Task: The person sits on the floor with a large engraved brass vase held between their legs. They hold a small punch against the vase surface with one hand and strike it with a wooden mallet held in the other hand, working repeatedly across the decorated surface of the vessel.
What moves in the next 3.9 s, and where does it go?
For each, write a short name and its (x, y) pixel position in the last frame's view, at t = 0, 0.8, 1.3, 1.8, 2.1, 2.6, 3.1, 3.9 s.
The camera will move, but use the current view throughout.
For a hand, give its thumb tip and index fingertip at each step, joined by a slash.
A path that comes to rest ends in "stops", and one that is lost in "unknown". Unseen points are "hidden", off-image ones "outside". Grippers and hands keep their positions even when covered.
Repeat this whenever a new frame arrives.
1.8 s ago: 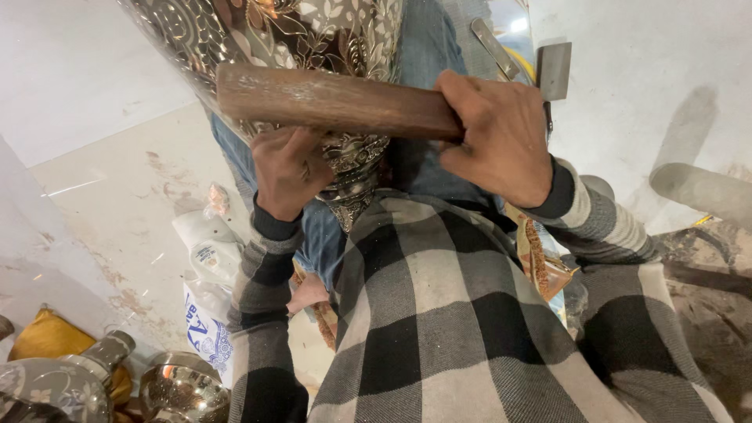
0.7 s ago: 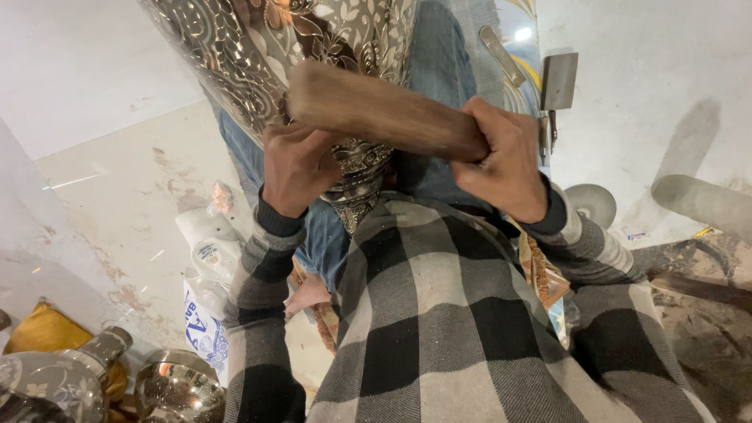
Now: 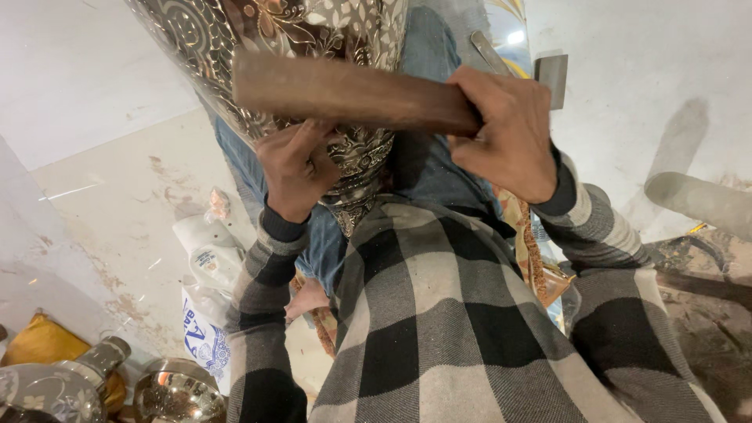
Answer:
wooden mallet: (364, 96) (393, 52) (344, 94) (347, 97) (352, 95) (370, 92) (383, 105) (377, 81)
left hand: (312, 142)/(330, 111) (301, 133)/(318, 93) (312, 140)/(326, 114) (314, 139)/(330, 112) (322, 150)/(330, 115) (330, 155)/(336, 114) (326, 157)/(336, 130) (313, 125)/(338, 95)
right hand: (457, 132)/(457, 97) (418, 126)/(447, 108) (438, 130)/(440, 92) (438, 131)/(446, 96) (438, 129)/(444, 97) (451, 136)/(456, 94) (455, 145)/(462, 110) (454, 126)/(460, 99)

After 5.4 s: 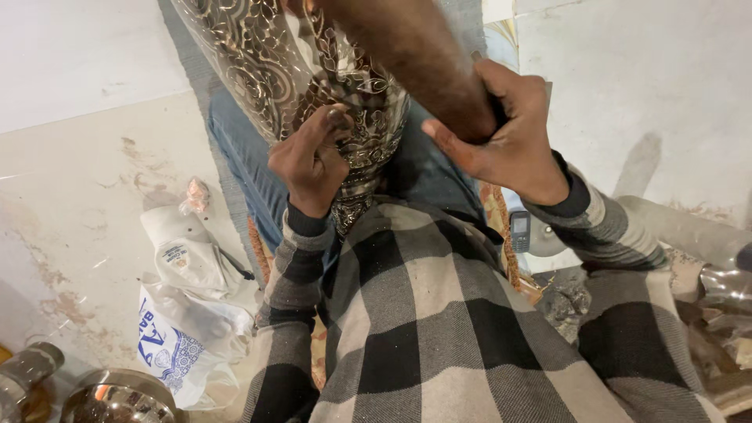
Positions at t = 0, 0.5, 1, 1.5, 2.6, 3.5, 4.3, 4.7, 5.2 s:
wooden mallet: (417, 56) (317, 90) (333, 97) (345, 106) (377, 94) (370, 78) (475, 33) (378, 61) (379, 81)
small metal punch: (342, 121) hidden hidden hidden hidden hidden (367, 106) (371, 104) (376, 104)
left hand: (316, 131)/(330, 107) (315, 129)/(326, 110) (316, 127)/(330, 109) (314, 131)/(330, 123) (327, 138)/(344, 105) (320, 115)/(338, 88) (332, 123)/(353, 95) (335, 131)/(359, 95) (342, 127)/(364, 91)
right hand: (430, 127)/(449, 98) (418, 135)/(421, 96) (443, 117)/(447, 89) (445, 129)/(446, 97) (455, 140)/(460, 103) (455, 133)/(458, 100) (446, 113)/(457, 100) (457, 113)/(463, 89) (467, 118)/(464, 89)

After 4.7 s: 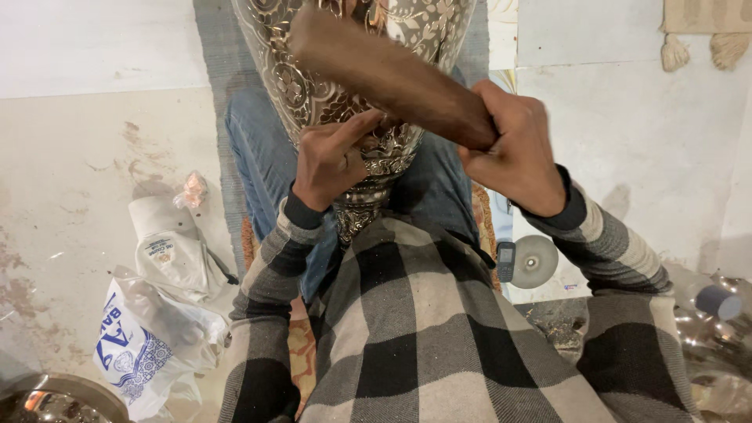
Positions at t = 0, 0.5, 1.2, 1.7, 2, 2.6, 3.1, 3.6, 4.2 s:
wooden mallet: (399, 85) (395, 103) (443, 90) (435, 113) (426, 128) (558, 81) (524, 71) (465, 119) (468, 126)
small metal punch: (383, 123) (388, 124) (394, 125) (397, 133) (396, 128) (395, 120) (394, 122) (343, 101) (412, 121)
left hand: (344, 144)/(374, 113) (351, 141)/(380, 110) (354, 143)/(389, 114) (353, 143)/(391, 116) (368, 135)/(393, 124) (346, 137)/(388, 110) (353, 142)/(390, 109) (362, 126)/(358, 90) (375, 126)/(413, 106)
right hand: (465, 140)/(473, 119) (471, 147)/(473, 120) (459, 153)/(463, 125) (472, 165)/(483, 146) (473, 173)/(479, 146) (473, 153)/(488, 150) (468, 135)/(486, 141) (432, 181)/(445, 171) (453, 187)/(469, 177)

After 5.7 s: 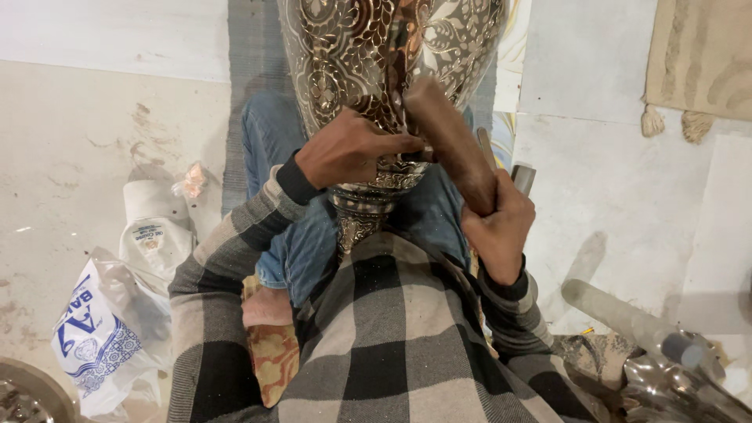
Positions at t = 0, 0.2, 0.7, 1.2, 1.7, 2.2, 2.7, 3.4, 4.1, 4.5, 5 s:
wooden mallet: (454, 147) (456, 154) (445, 165) (503, 157) (449, 162) (468, 192) (452, 193) (453, 180) (497, 202) (493, 203) (437, 182)
small metal punch: (415, 155) (414, 158) (406, 161) (414, 153) (409, 146) (407, 165) (403, 168) (406, 162) (404, 164) (403, 168) (398, 166)
left hand: (376, 150)/(424, 142) (377, 146)/(420, 145) (369, 149)/(423, 147) (368, 142)/(419, 137) (380, 142)/(419, 136) (367, 146)/(419, 153) (368, 147)/(413, 157) (373, 140)/(417, 145) (363, 144)/(414, 154) (362, 145)/(410, 153) (376, 146)/(414, 156)
right hand: (467, 196)/(477, 187) (459, 194)/(475, 187) (454, 203)/(467, 197) (456, 201)/(470, 195) (451, 209)/(462, 203) (433, 214)/(444, 210) (443, 213)/(454, 214) (423, 214)/(436, 211) (441, 202)/(450, 204) (438, 205)/(446, 203) (430, 201)/(440, 199)

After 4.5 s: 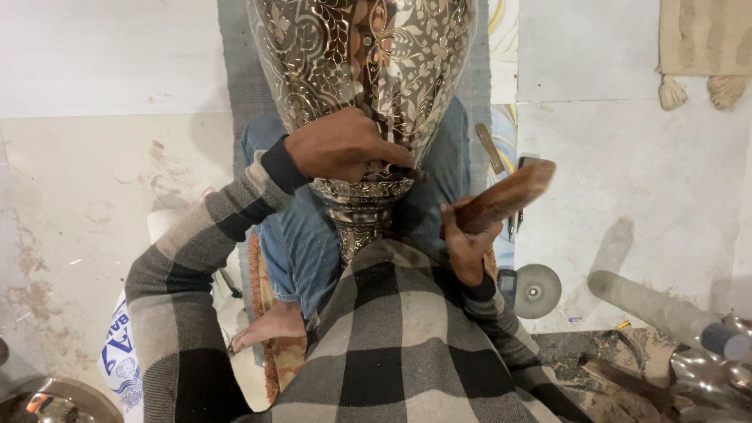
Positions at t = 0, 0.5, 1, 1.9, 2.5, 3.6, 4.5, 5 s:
wooden mallet: (502, 199) (442, 182) (486, 209) (490, 200) (435, 198) (468, 166) (479, 176) (430, 164)
small metal punch: (404, 173) (398, 172) (400, 177) (404, 168) (391, 175) (390, 158) (390, 164) (387, 165)
left hand: (361, 155)/(410, 158) (374, 155)/(412, 160) (361, 154)/(406, 161) (361, 153)/(405, 156) (354, 156)/(402, 161) (352, 151)/(398, 144) (348, 155)/(395, 151) (358, 152)/(395, 156)
right hand: (446, 206)/(453, 203) (437, 203)/(446, 200) (433, 199)/(447, 196) (437, 200)/(450, 196) (433, 202)/(445, 204) (440, 202)/(452, 191) (438, 194)/(444, 195) (434, 191)/(442, 193)

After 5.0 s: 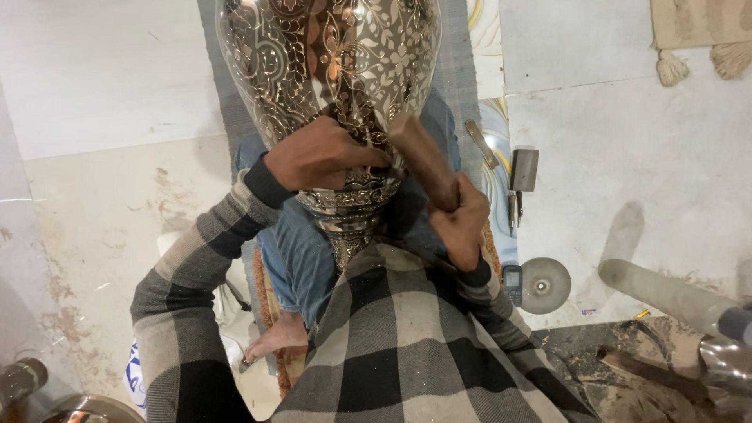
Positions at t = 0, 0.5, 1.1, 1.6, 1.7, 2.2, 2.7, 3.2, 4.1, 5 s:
wooden mallet: (425, 165) (473, 193) (464, 175) (439, 173) (444, 183) (443, 171) (442, 153) (441, 147) (490, 156) (476, 133)
small metal punch: (381, 170) (389, 176) (387, 167) (390, 171) (390, 172) (361, 136) (390, 155) (394, 158) (403, 160) (425, 153)
left hand: (351, 160)/(386, 161) (343, 161)/(389, 161) (347, 159)/(393, 152) (345, 163)/(391, 157) (343, 164)/(389, 160) (343, 143)/(360, 124) (347, 150)/(392, 141) (353, 148)/(396, 146) (357, 147)/(399, 147) (380, 144)/(427, 139)
right hand: (432, 192)/(439, 193) (425, 193)/(448, 179) (429, 205)/(441, 197) (430, 194)/(438, 186) (427, 201)/(437, 192) (420, 214)/(439, 201) (423, 210)/(440, 204) (446, 205)/(456, 196) (443, 205)/(456, 196) (453, 188)/(465, 185)

